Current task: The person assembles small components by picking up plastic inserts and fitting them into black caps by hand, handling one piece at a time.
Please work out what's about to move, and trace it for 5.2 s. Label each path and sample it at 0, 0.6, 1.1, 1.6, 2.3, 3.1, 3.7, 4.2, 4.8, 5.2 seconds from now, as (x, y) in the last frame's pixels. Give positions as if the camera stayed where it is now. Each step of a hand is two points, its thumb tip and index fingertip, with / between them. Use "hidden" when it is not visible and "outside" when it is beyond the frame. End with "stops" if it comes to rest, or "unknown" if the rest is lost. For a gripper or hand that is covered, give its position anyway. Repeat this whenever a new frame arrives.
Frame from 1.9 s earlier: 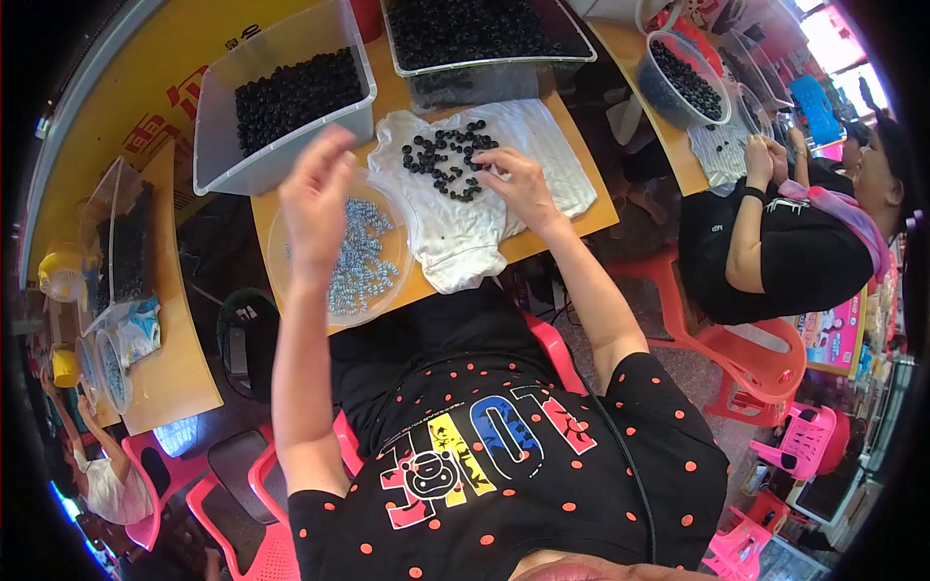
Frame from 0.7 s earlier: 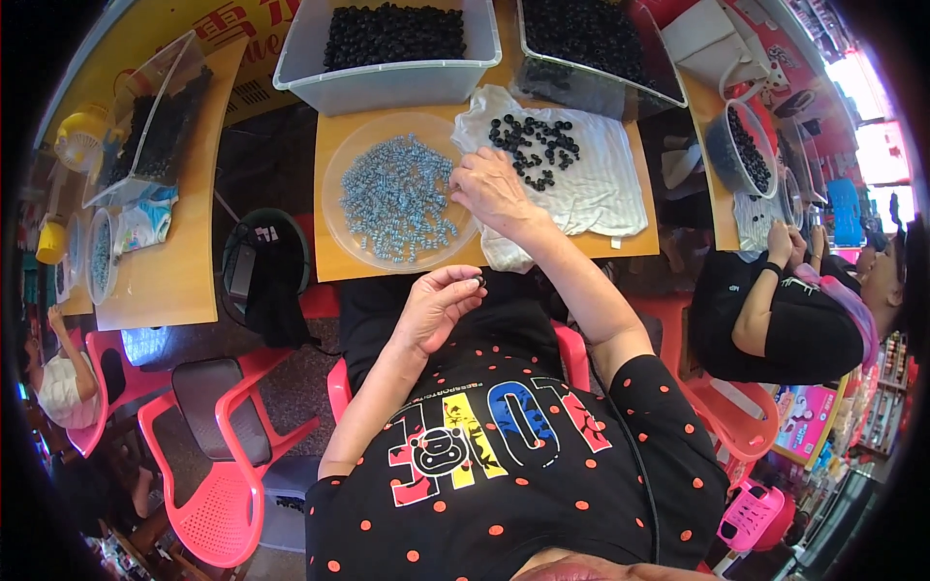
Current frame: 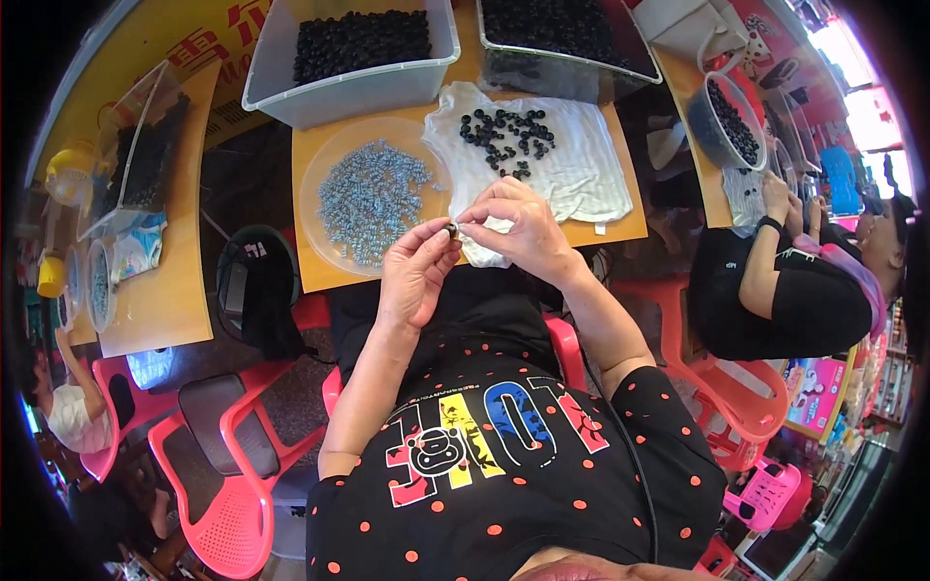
black round cap: (452, 229) (462, 234) (475, 234) (479, 225) (483, 234) (481, 202) hidden hidden hidden hidden
black round cap: hidden hidden hidden hidden hidden hidden (547, 124) (476, 222) (407, 252) (416, 227)
small black plastic insert: hidden hidden (526, 174) (490, 225) hidden hidden hidden hidden hidden hidden
left hand: (440, 236)/(443, 222) (451, 237)/(455, 227) (464, 236)/(471, 224) (472, 228)/(473, 214) (472, 230)/(474, 215) (466, 196)/(467, 179) (442, 131)/(446, 116) (470, 230)/(466, 214) (406, 258)/(399, 247) (409, 235)/(412, 223)
right hand: (471, 229)/(469, 221) (493, 222)/(491, 207) (532, 183)/(534, 173) (503, 232)/(503, 222) (497, 240)/(494, 220) (530, 189)/(516, 174) (549, 129)/(546, 116) (487, 229)/(478, 211) (429, 191)/(423, 189) (444, 203)/(435, 196)

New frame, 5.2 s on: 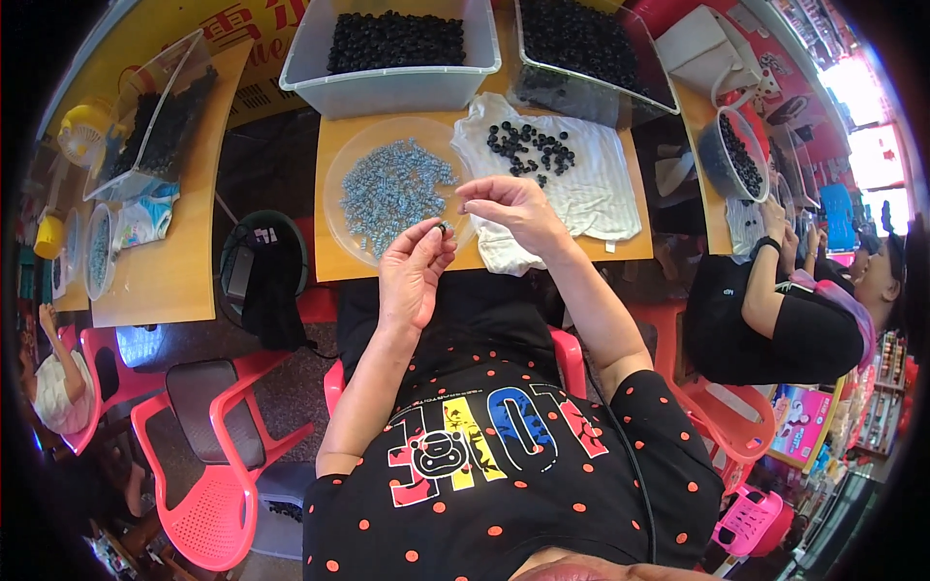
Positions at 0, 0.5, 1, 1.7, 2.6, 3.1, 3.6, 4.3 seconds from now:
black round cap: (440, 227) (477, 231) (492, 238) (492, 239) (493, 227) (492, 233) (497, 251) (503, 218)
small blue plastic insert: (464, 206) (481, 226) hidden hidden hidden hidden hidden hidden
small black plastic insert: hidden hidden hidden (559, 166) (549, 204) (501, 234) hidden hidden
left hand: (433, 234)/(436, 222) (464, 236)/(469, 223) (478, 239)/(485, 230) (480, 238)/(489, 232) (481, 226)/(488, 219) (478, 232)/(483, 223) (488, 245)/(490, 226) (493, 213)/(494, 194)
right hand: (471, 206)/(461, 198) (488, 233)/(484, 224) (559, 187)/(557, 176) (562, 175)/(563, 166) (557, 206)/(554, 195) (510, 243)/(511, 231) (504, 262)/(503, 238) (550, 210)/(544, 188)

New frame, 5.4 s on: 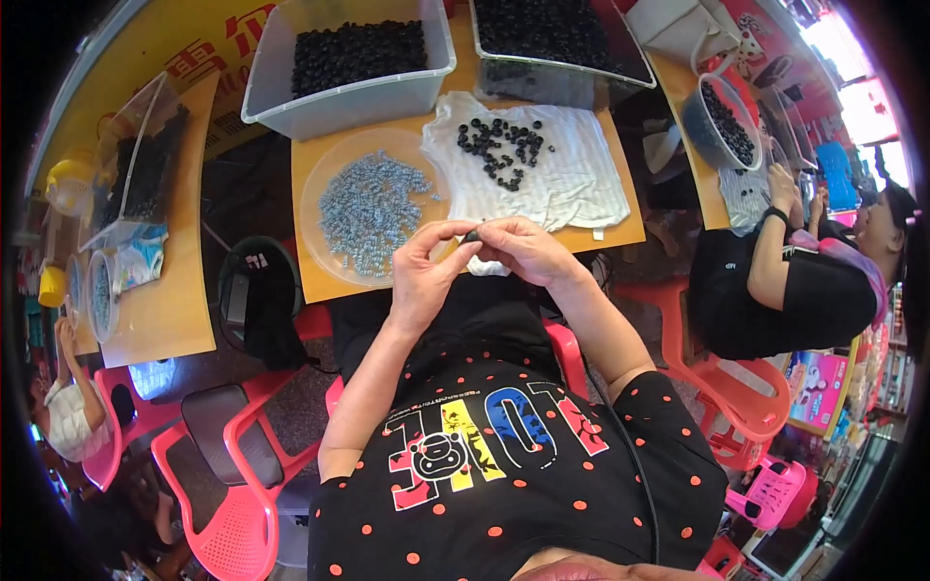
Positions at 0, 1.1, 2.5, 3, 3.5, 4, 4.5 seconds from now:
black round cap: (472, 235) (421, 249) (469, 248) (482, 231) (470, 235) (474, 242) (490, 254)
small black plastic insert: hidden hidden (556, 153) (522, 196) (476, 236) hidden hidden
left hand: (476, 248)/(473, 229) (410, 256)/(413, 241) (459, 249)/(467, 239) (470, 233)/(477, 223) (457, 236)/(460, 224) (461, 241)/(462, 231) (485, 249)/(473, 235)
right hand: (488, 228)/(472, 245) (441, 253)/(443, 242) (557, 156)/(558, 148) (533, 198)/(524, 188) (486, 243)/(483, 230) (486, 250)/(482, 233) (496, 262)/(484, 243)

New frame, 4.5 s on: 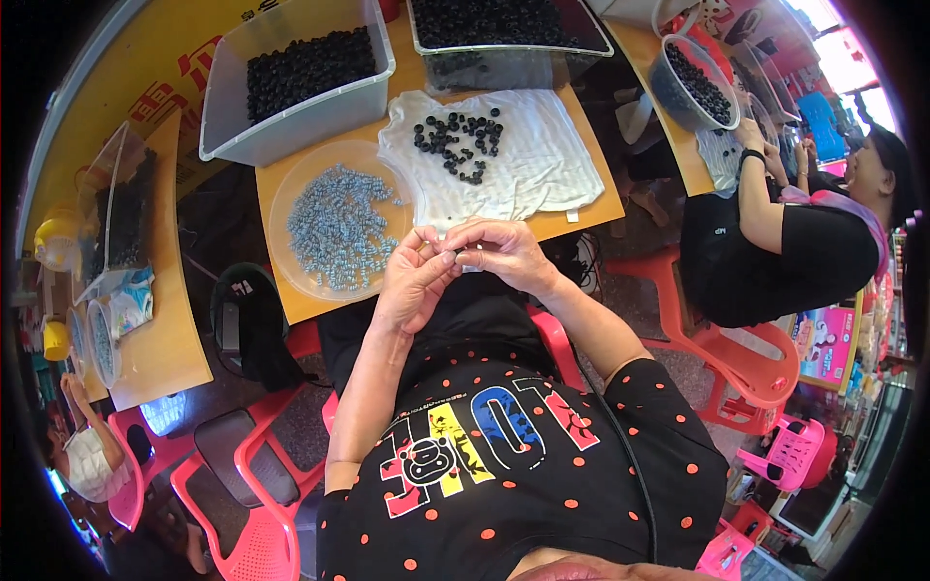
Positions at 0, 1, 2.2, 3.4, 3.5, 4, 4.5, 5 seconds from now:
black round cap: hidden (455, 206) (398, 288) (413, 237) (427, 238) (451, 228) (471, 221) (464, 219)
small blue plastic insert: hidden hidden hidden (418, 233) (432, 234) (455, 224) (474, 217) (495, 197)
left hand: (449, 251)/(436, 238) (424, 222)/(436, 218) (390, 291)/(393, 280) (412, 248)/(409, 226) (427, 245)/(424, 227) (470, 226)/(470, 220) (472, 223)/(471, 216) (465, 219)/(461, 209)
right hand: (462, 263)/(447, 245) (464, 216)/(457, 197) (400, 189)/(396, 185) (424, 236)/(426, 228) (440, 238)/(441, 231) (483, 226)/(481, 218) (482, 220)/(478, 220) (499, 205)/(496, 195)

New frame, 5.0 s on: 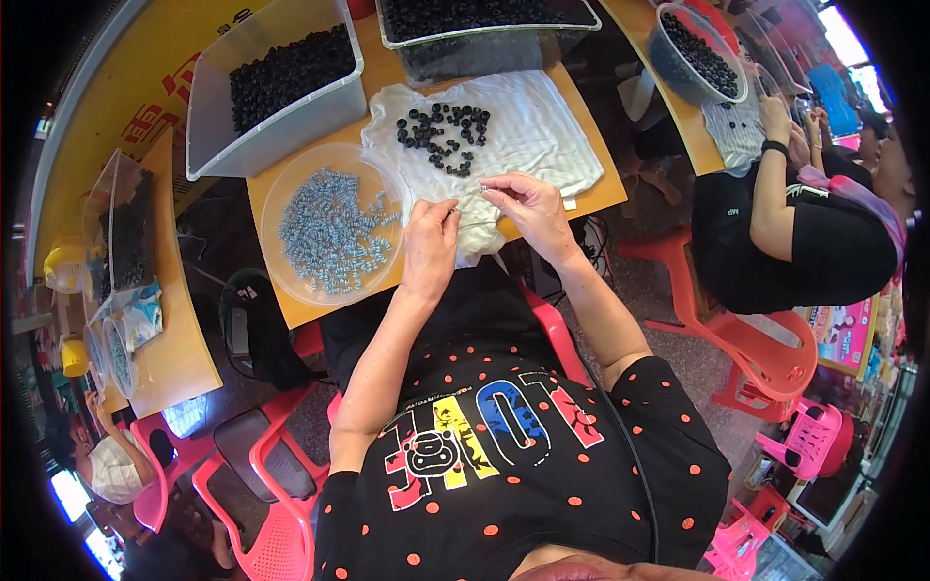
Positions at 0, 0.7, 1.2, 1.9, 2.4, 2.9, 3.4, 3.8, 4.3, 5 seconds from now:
black round cap: (455, 212) (450, 232) (450, 244) (441, 237) (437, 237) (444, 246) (457, 269) (444, 236) hidden hidden
black round cap: hidden hidden hidden hidden hidden hidden hidden hidden (434, 146) (427, 236)
small blue plastic insert: (484, 187) (452, 227) hidden hidden hidden hidden hidden hidden hidden hidden
small black plastic insert: hidden hidden (466, 163) (458, 228) (442, 239) hidden hidden hidden hidden hidden
left hand: (455, 212)/(452, 202) (440, 233)/(443, 219) (436, 242)/(447, 230) (429, 239)/(434, 230) (426, 241)/(425, 231) (431, 244)/(434, 235) (450, 265)/(443, 236) (431, 229)/(431, 205) (337, 126)/(332, 103) (420, 242)/(414, 233)
right hand: (489, 196)/(485, 185) (463, 236)/(461, 226) (475, 175)/(470, 166) (466, 231)/(457, 217) (455, 247)/(456, 237) (461, 256)/(459, 242) (462, 282)/(453, 263) (459, 233)/(449, 209) (434, 155)/(436, 141) (470, 210)/(466, 197)

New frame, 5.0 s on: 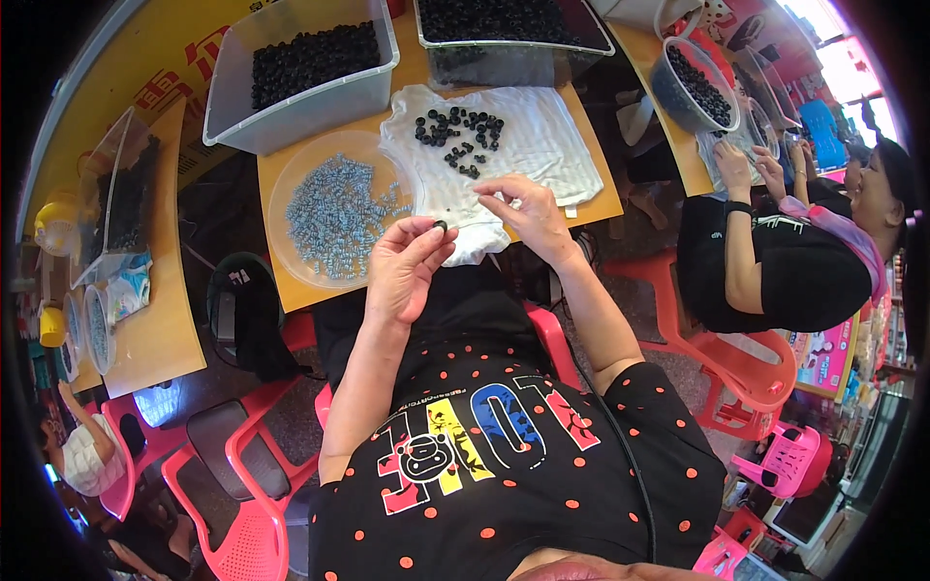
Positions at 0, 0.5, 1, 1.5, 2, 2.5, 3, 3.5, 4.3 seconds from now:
black round cap: (440, 227) (431, 238) (444, 242) (450, 238) (443, 236) (450, 223) (448, 222) (456, 249) (340, 61)
small black plastic insert: hidden hidden hidden (481, 171) (482, 178) (471, 214) (455, 225) hidden hidden
left hand: (434, 232)/(428, 223) (424, 245)/(425, 229) (437, 249)/(437, 234) (437, 244)/(439, 233) (431, 243)/(432, 231) (436, 227)/(439, 216) (437, 228)/(440, 215) (449, 248)/(443, 216) (341, 71)/(341, 60)
right hand: (481, 208)/(478, 195) (473, 221)/(472, 212) (461, 250)/(453, 232) (482, 189)/(481, 172) (483, 185)/(482, 177) (481, 219)/(476, 206) (462, 235)/(463, 221) (461, 263)/(448, 240) (487, 131)/(477, 123)

